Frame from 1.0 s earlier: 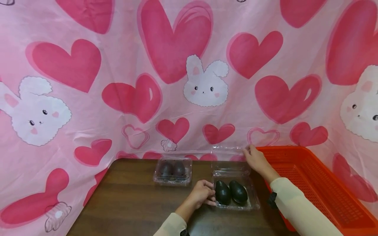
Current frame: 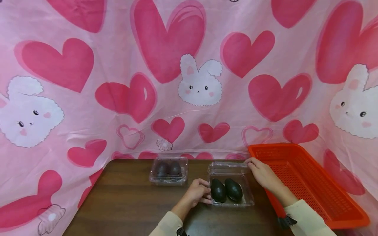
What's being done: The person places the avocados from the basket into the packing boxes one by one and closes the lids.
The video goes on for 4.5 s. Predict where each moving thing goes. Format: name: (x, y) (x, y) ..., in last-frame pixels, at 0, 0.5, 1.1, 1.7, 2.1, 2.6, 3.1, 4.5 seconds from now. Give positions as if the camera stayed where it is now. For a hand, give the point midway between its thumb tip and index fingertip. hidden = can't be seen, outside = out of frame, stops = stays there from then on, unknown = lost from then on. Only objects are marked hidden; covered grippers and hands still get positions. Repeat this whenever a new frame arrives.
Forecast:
right hand: (247, 165) (249, 181) (250, 192) (251, 196) (253, 195) (252, 195) (249, 193) unknown

